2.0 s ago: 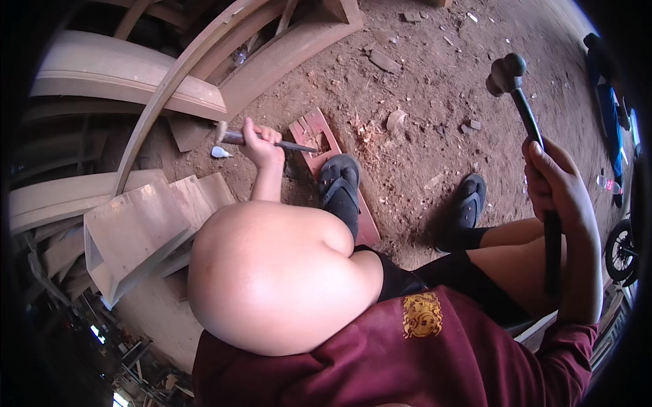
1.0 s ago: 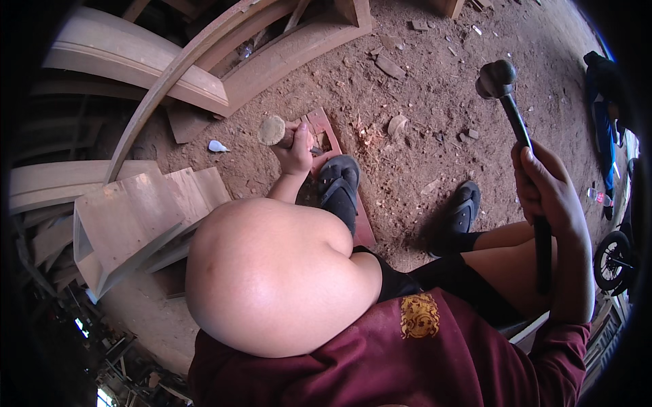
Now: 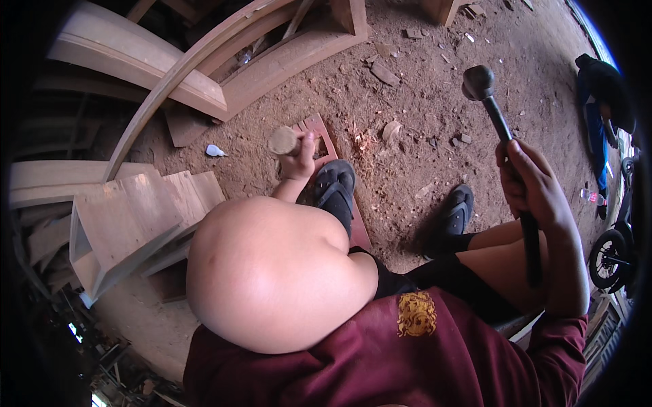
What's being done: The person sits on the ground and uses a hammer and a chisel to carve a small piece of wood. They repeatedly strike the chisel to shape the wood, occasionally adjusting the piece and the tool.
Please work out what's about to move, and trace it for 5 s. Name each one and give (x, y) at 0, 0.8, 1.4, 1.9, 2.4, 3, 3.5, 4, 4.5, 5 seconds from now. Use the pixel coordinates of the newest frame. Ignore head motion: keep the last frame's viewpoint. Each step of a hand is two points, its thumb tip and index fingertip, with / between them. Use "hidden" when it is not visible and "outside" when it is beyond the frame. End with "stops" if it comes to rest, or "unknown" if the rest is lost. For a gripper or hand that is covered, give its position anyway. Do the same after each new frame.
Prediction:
ball-peen hammer with black handle: (506, 140) (388, 164) (468, 75) (356, 161) (395, 105) (358, 155) (408, 109) (358, 158) (381, 129) (387, 112)
wooden-handled chisel: (294, 149) (311, 152) (293, 139) (303, 150) (292, 142) (318, 149) (301, 141) (306, 145) (309, 147) (281, 143)
left hand: (309, 134)/(309, 137) (327, 136)/(323, 143) (305, 125)/(303, 133) (319, 135)/(316, 133) (306, 128)/(300, 135) (335, 129)/(332, 133) (313, 128)/(310, 137) (323, 131)/(317, 119) (321, 132)/(316, 132) (289, 125)/(285, 134)
right hand: (510, 142)/(502, 162) (370, 159)/(381, 171) (469, 34)/(422, 43) (339, 157)/(346, 154) (375, 91)/(365, 99) (345, 166)/(351, 167) (395, 75)/(386, 123) (332, 141)/(341, 142) (370, 141)/(367, 124) (377, 88)/(382, 125)

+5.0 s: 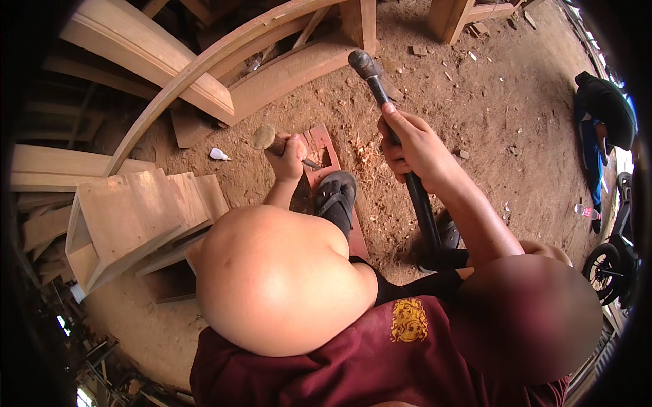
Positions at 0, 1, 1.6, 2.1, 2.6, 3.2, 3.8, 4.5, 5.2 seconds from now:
ball-peen hammer with black handle: (395, 127) (368, 168) (398, 120) (419, 69) (451, 177) (451, 72) (433, 132) (392, 178) (365, 168)
wooden-handled chisel: (287, 151) (316, 154) (289, 151) (305, 151) (285, 148) (317, 142) (303, 142) (301, 146) (323, 152)
left hand: (297, 133)/(292, 142) (330, 144)/(327, 145) (299, 135)/(296, 144) (318, 139)/(315, 138) (292, 132)/(287, 142) (333, 137)/(330, 134) (319, 134)/(316, 140) (318, 136)/(313, 135) (341, 141)/(336, 141)
right hand: (388, 103)/(390, 139) (345, 159)/(360, 167) (391, 100)/(393, 142) (359, 88)/(362, 97) (432, 156)/(442, 177) (416, 99)/(409, 105) (427, 96)/(422, 134) (379, 156)/(388, 180) (351, 148)/(369, 164)

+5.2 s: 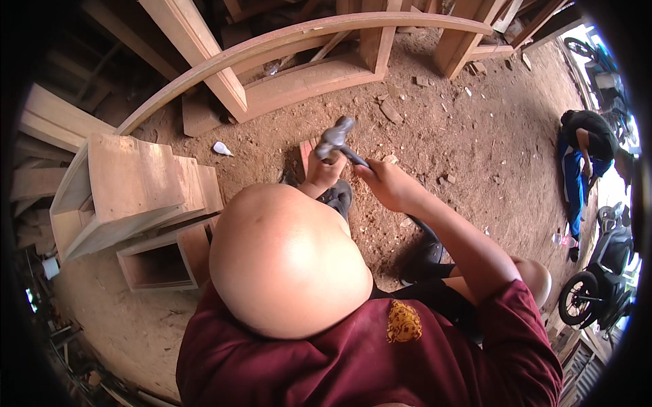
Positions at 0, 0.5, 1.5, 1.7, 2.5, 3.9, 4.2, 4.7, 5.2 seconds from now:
ball-peen hammer with black handle: (372, 171) (418, 167) (404, 169) (498, 110) (512, 194) (503, 193) (486, 175) (451, 179) (370, 103)
wooden-handled chisel: (327, 159) (307, 148) (334, 159) (342, 158) (340, 203) (267, 134) (307, 34) (393, 103) (335, 35)
left hand: (345, 151)/(340, 150) (324, 141)/(319, 146) (349, 153)/(346, 153) (355, 155)/(352, 154) (358, 201)/(351, 201) (288, 120)/(284, 126) (361, 46)/(338, 52) (460, 120)/(412, 108) (368, 69)/(348, 54)
right hand: (363, 151)/(375, 169) (414, 141)/(413, 169) (394, 158)/(398, 174) (459, 130)/(427, 140) (510, 179)/(507, 196) (499, 175)/(496, 187) (474, 161)/(467, 163) (438, 182)/(440, 168) (401, 121)/(421, 101)

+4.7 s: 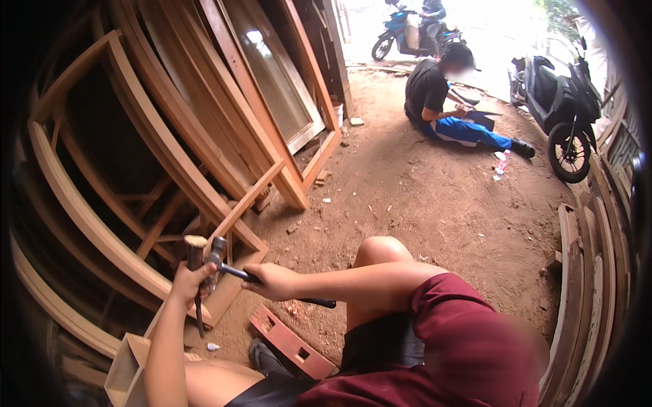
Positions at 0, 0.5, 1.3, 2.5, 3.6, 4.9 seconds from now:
ball-peen hammer with black handle: (257, 279) (212, 278) (205, 274) (186, 287) stops
wooden-handled chisel: (195, 277) (186, 265) (174, 258) (164, 264) (162, 269) (159, 269)
reddish wood block with mortise holes: (292, 344) (292, 344) (288, 341) (304, 330) (300, 329) (294, 343)
left hand: (215, 264)/(210, 272) (201, 268)/(195, 267) (191, 261)/(185, 263) (177, 270)/(169, 268) (173, 267)/(167, 263) (175, 273)/(168, 272)
right hand: (243, 286)/(251, 279) (258, 271)/(265, 251) (290, 347)/(288, 336) (304, 330)/(308, 319) (298, 330)/(311, 318) (280, 334)/(277, 327)

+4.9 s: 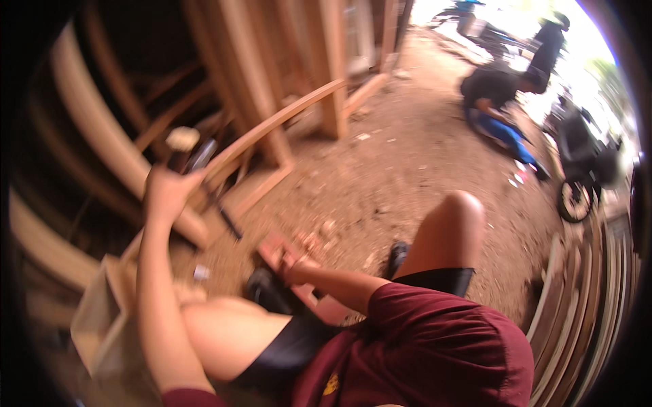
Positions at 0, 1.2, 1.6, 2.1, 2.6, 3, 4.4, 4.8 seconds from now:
ball-peen hammer with black handle: (212, 195) (360, 153) (390, 149) (422, 168) (389, 231) (358, 290) (367, 260) (359, 240)
wooden-handled chisel: (177, 163) (255, 129) (207, 121) (225, 190) (159, 232) (136, 230) (272, 178) (266, 173)
left hand: (203, 171)/(188, 169) (273, 82)/(265, 101) (214, 75)/(213, 98) (216, 168)/(221, 184) (133, 197)/(145, 215) (104, 184)/(114, 209) (259, 148)/(251, 160) (321, 257)/(305, 255)
right hand: (288, 268)/(285, 259) (331, 151)/(334, 167) (375, 122)/(375, 129) (405, 146)/(403, 150) (381, 243)/(388, 245) (339, 303)/(345, 306) (363, 280)/(363, 272) (308, 312)/(299, 303)

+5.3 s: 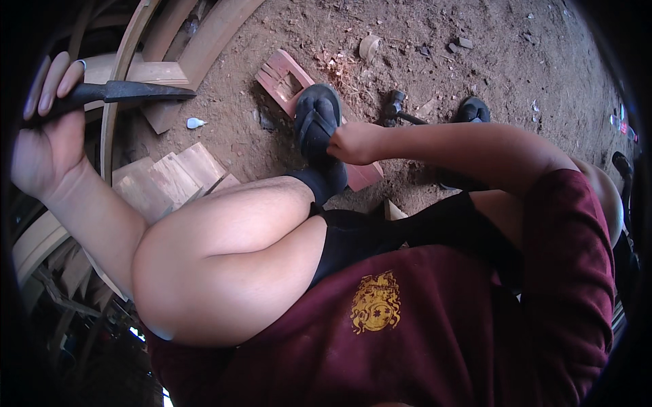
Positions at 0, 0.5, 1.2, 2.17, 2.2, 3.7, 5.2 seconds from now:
ball-peen hammer with black handle: (420, 122) (420, 122) (427, 123) (410, 117) (411, 117) (125, 33) outside
wooden-handled chisel: (97, 94) (85, 113) (194, 82) (229, 70) (230, 69) (252, 64) (251, 60)
right hand: (331, 166)/(343, 162) (332, 153)/(334, 149) (431, 131)/(436, 133) (392, 120)/(401, 122) (392, 119)/(401, 121) (151, 34)/(195, 11) unknown

